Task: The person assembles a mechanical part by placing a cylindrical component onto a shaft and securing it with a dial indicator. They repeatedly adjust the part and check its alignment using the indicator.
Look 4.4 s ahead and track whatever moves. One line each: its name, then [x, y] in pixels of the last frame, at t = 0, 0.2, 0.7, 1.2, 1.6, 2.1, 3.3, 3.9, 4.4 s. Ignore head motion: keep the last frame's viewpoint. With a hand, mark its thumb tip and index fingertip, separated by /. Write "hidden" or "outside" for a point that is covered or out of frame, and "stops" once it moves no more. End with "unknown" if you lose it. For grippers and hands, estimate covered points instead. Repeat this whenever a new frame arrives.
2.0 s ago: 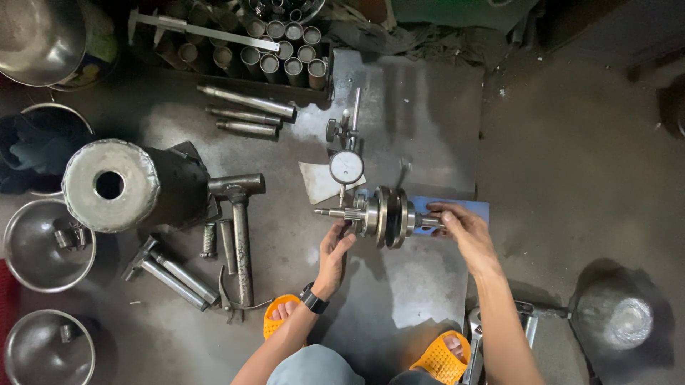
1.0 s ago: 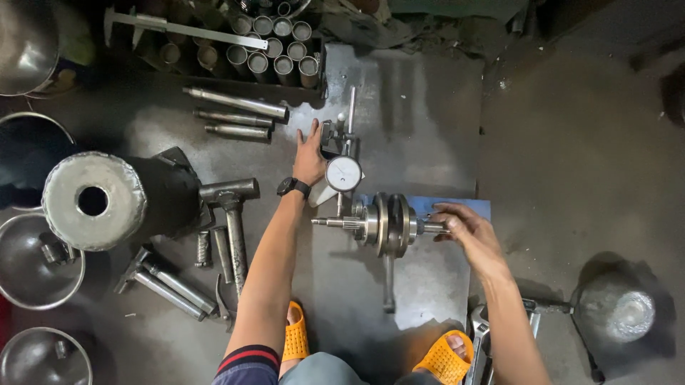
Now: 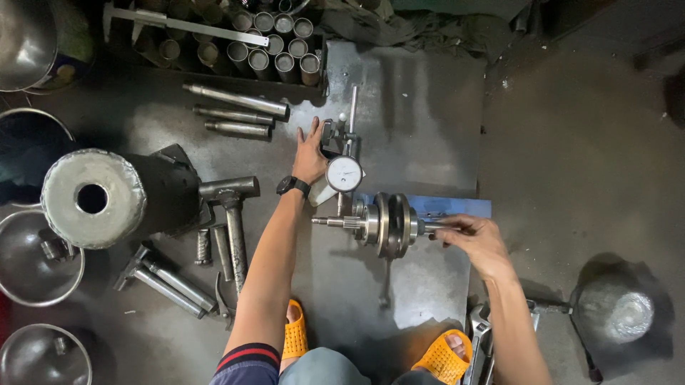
left hand: [338, 155]/[327, 120] [326, 154]/[324, 120] [336, 155]/[325, 122] [325, 156]/[326, 121] [331, 158]/[324, 122] [330, 219]/[314, 194] [363, 251]/[354, 220] stops
right hand: [438, 237]/[440, 227] [439, 234]/[437, 216] [437, 238]/[438, 226] [444, 226]/[442, 230] [437, 237]/[439, 227] [447, 222]/[435, 218] [434, 244]/[436, 229] [440, 224]/[432, 238] [433, 236]/[432, 233]

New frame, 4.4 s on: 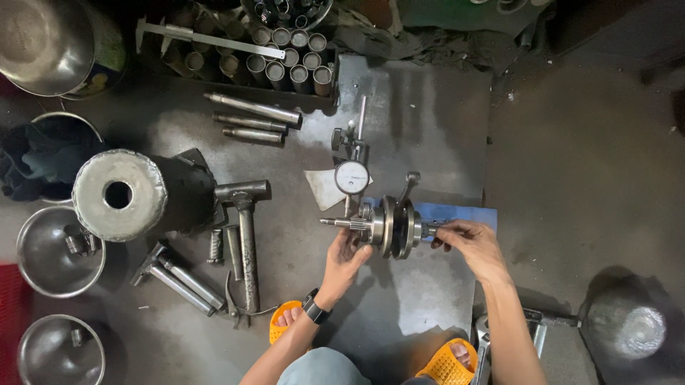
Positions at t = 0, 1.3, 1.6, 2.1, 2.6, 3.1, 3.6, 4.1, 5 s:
steel crankshaft with connecting rod: [394, 228] [395, 228] [404, 260] [433, 320] [570, 317] outside outside [635, 344] [389, 231]
left hand: [369, 249]/[359, 217] [355, 235]/[355, 229] [350, 247]/[359, 246] [380, 272]/[405, 270] [671, 307]/[654, 310] [599, 372]/[603, 361] [607, 369]/[610, 357] [618, 357]/[627, 318] [347, 238]/[351, 239]
right hand: [438, 235]/[437, 232] [438, 234]/[436, 229] [459, 275]/[458, 260] [524, 288]/[501, 252] [558, 331]/[529, 294] outside [681, 350]/outside outside/[653, 312] [419, 242]/[425, 225]

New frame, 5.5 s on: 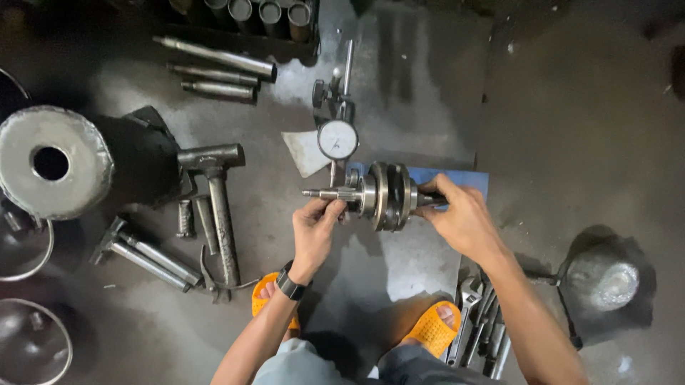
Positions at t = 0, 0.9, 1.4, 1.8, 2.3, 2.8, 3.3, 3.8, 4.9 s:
left hand: [341, 203]/[345, 203] [357, 214]/[339, 177] stops
right hand: [421, 210]/[425, 189] [433, 197]/[429, 199] [429, 208]/[428, 189] [431, 202]/[428, 200] [427, 208]/[425, 188] [428, 204]/[426, 196] [435, 193]/[426, 196] [428, 204]/[427, 199] [429, 197]/[425, 205]

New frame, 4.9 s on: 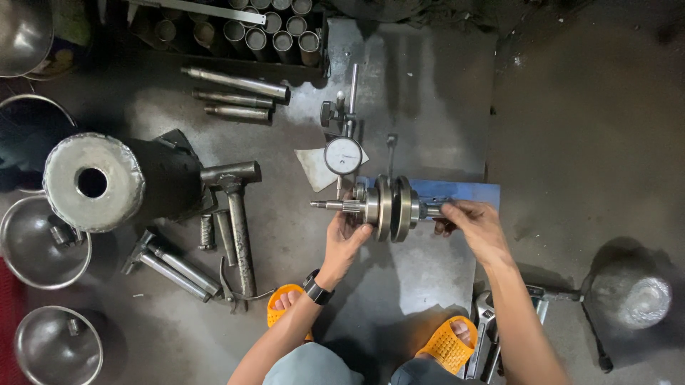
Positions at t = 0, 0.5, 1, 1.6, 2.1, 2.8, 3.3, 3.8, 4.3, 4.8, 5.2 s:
steel crankshaft with connecting rod: [391, 209] [391, 209] [392, 209] [395, 207] [400, 214] [399, 212] [402, 217] [397, 219] stops
left hand: [368, 227]/[355, 192] [369, 228]/[355, 194] [342, 222]/[335, 186] [336, 140]/[331, 97] [342, 136]/[332, 98] [343, 140]/[331, 99] [344, 150]/[323, 100] [370, 243]/[354, 197] [373, 238]/[354, 199] stops
right hand: [443, 208]/[439, 216] [439, 220]/[441, 209] [449, 209]/[440, 210] [445, 218]/[444, 191] [453, 207]/[447, 220] [452, 209]/[444, 199] [450, 226]/[449, 216] [462, 217]/[450, 222] [447, 233]/[448, 219] [452, 221]/[444, 219] [446, 231]/[446, 218]

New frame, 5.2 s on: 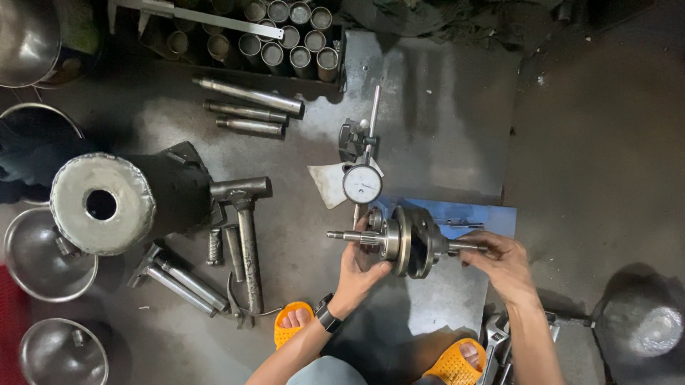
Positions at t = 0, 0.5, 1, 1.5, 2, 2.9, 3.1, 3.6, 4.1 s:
steel crankshaft with connecting rod: [410, 242] [410, 243] [411, 240] [446, 325] [636, 347] outside outside [663, 350] [420, 255]
left hand: [389, 264]/[367, 217] [390, 265]/[369, 216] [362, 246]/[365, 237] [403, 286]/[431, 282] outside [666, 351]/[669, 339] [679, 352]/[679, 338] [611, 347]/[638, 309] [363, 255]/[370, 247]
right hand: [463, 256]/[463, 242] [474, 238]/[460, 242] [460, 250]/[457, 238] [524, 324]/[463, 255] [639, 362]/[580, 294] outside outside outside [480, 281]/[480, 244]

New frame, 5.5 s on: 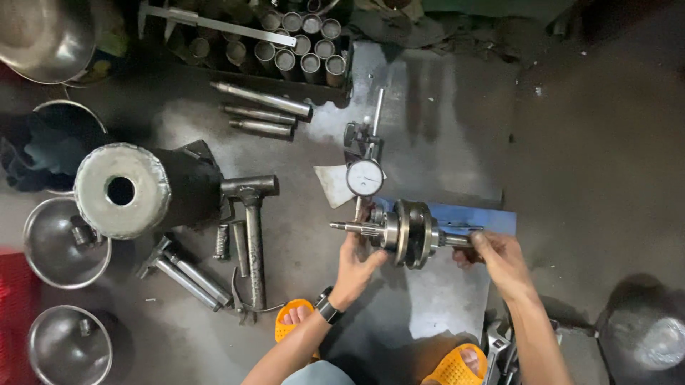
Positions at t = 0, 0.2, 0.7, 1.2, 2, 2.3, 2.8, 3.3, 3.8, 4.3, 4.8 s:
left hand: [385, 251]/[365, 211] [387, 254]/[367, 213] [388, 254]/[368, 213] [389, 258]/[368, 215] [389, 260]/[369, 217] [389, 260]/[369, 216] [389, 260]/[369, 216] [388, 262]/[369, 218] [389, 262]/[368, 219] [377, 270]/[359, 229] [357, 271]/[352, 242]
right hand: [471, 236]/[459, 241] [462, 239]/[457, 249] [459, 252]/[458, 242] [465, 244]/[456, 249] [460, 251]/[458, 244] [457, 260]/[457, 245] [466, 240]/[455, 232] [457, 256]/[457, 244] [460, 251]/[455, 234] [457, 254]/[457, 245] [460, 248]/[456, 233]

